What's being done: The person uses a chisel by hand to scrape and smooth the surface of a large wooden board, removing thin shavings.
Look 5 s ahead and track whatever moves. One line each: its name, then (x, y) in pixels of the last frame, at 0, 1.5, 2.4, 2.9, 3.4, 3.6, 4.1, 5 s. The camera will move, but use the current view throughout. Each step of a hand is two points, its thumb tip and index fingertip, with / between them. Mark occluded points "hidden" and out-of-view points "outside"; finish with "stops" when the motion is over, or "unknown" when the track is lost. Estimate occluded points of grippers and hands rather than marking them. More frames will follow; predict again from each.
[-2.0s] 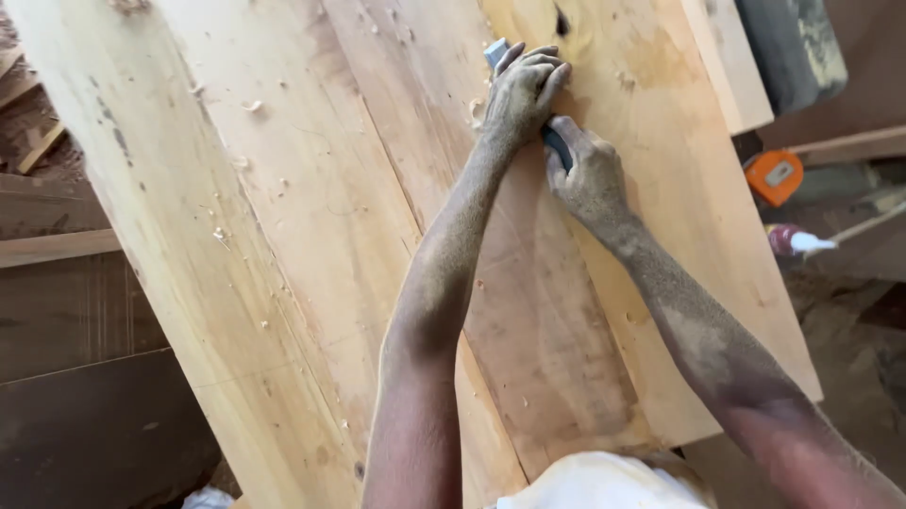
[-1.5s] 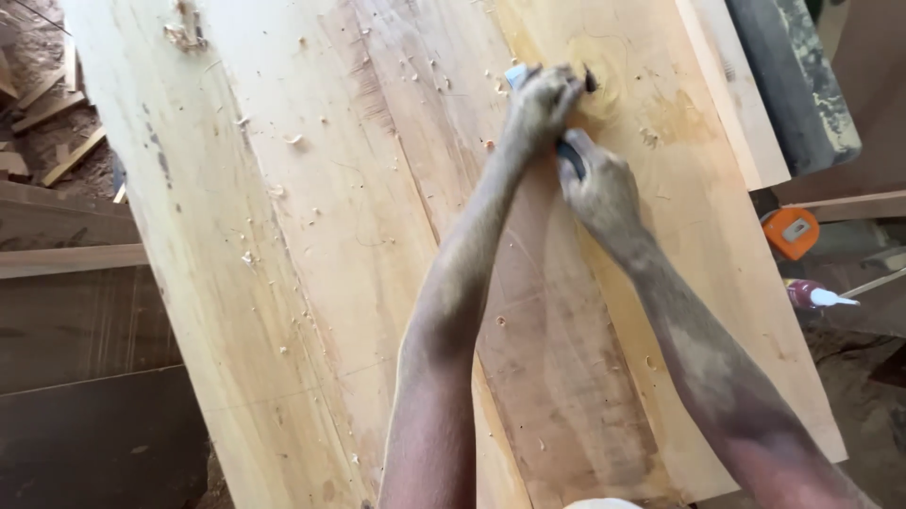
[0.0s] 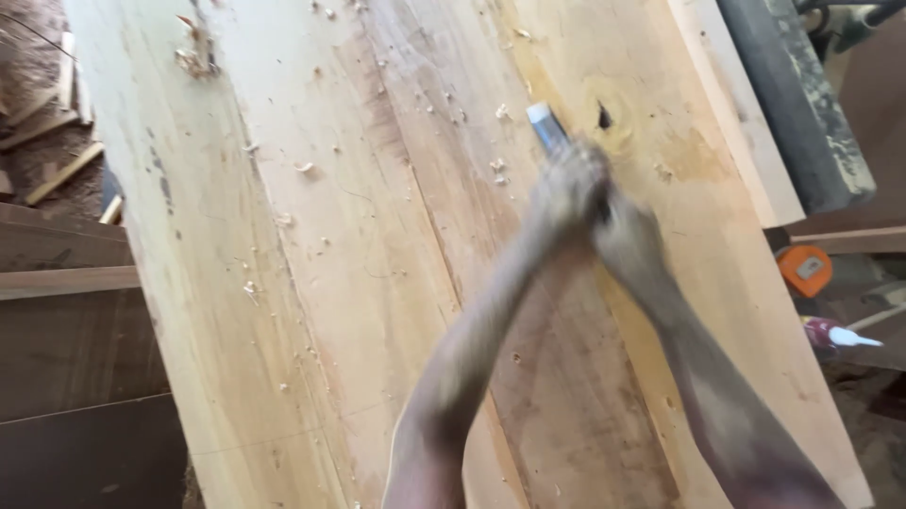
steel chisel with black handle: (571, 163) (539, 82) (548, 131) (535, 104) (517, 137) (533, 174) (512, 185) (480, 150)
left hand: (594, 179)/(600, 171) (556, 91)/(560, 73) (559, 126)/(552, 103) (558, 117)/(557, 93) (546, 154)/(538, 129) (563, 196)/(547, 161) (544, 208)/(524, 170) (499, 169)/(490, 137)
right hand: (592, 193)/(593, 188) (553, 97)/(555, 83) (560, 134)/(560, 113) (554, 116)/(557, 108) (541, 159)/(537, 140) (559, 196)/(558, 179) (537, 212)/(531, 188) (499, 170)/(494, 152)

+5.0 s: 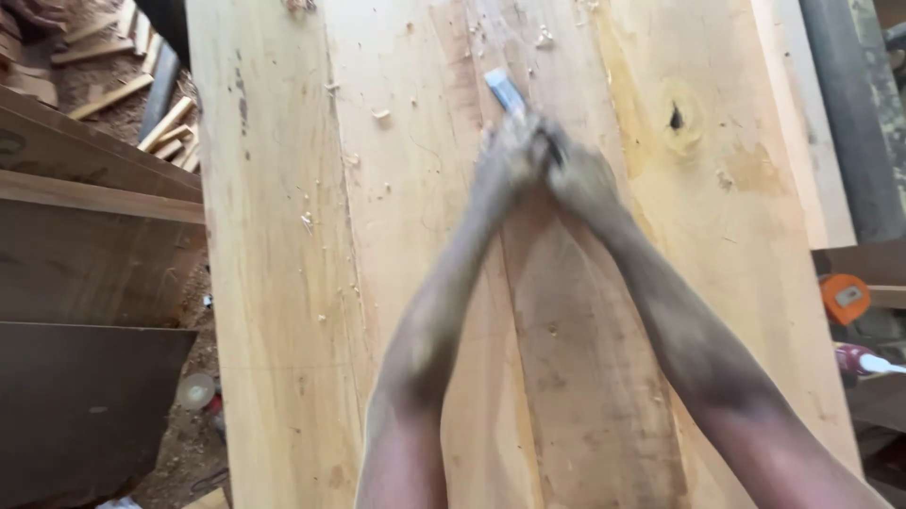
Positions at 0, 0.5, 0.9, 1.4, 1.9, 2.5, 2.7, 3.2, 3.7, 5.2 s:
steel chisel with black handle: (529, 124) (528, 117) (515, 101) (628, 302) (690, 267) (685, 294) (681, 297) (680, 305) (676, 271) (675, 296)
left hand: (545, 146)/(541, 113) (530, 134)/(529, 103) (524, 115)/(523, 84) (638, 327)/(651, 286) (692, 283)/(716, 265) (688, 305)/(701, 296) (687, 306)/(706, 297) (679, 313)/(686, 309) (677, 277)/(689, 269) (686, 295)/(694, 282)
right hand: (547, 146)/(543, 128) (541, 144)/(538, 129) (531, 129)/(527, 108) (639, 349)/(644, 324) (686, 306)/(698, 289) (678, 325)/(692, 300) (693, 319)/(709, 296) (678, 315)/(692, 295) (673, 323)/(688, 301) (680, 326)/(698, 300)

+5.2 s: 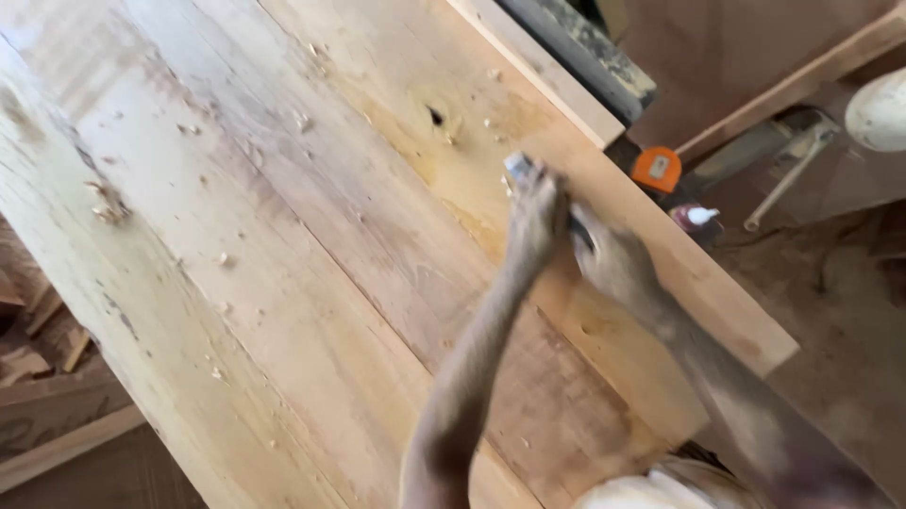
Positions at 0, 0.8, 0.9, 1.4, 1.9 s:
steel chisel with black handle: (553, 202) (543, 177) (529, 173) (556, 204) (525, 159)
left hand: (565, 195)/(563, 180) (552, 174)/(555, 166) (540, 161)/(540, 148) (566, 197)/(567, 193) (537, 146)/(536, 133)
right hand: (569, 224)/(569, 194) (563, 215)/(565, 189) (545, 199)/(548, 173) (573, 224)/(570, 191) (546, 193)/(547, 166)

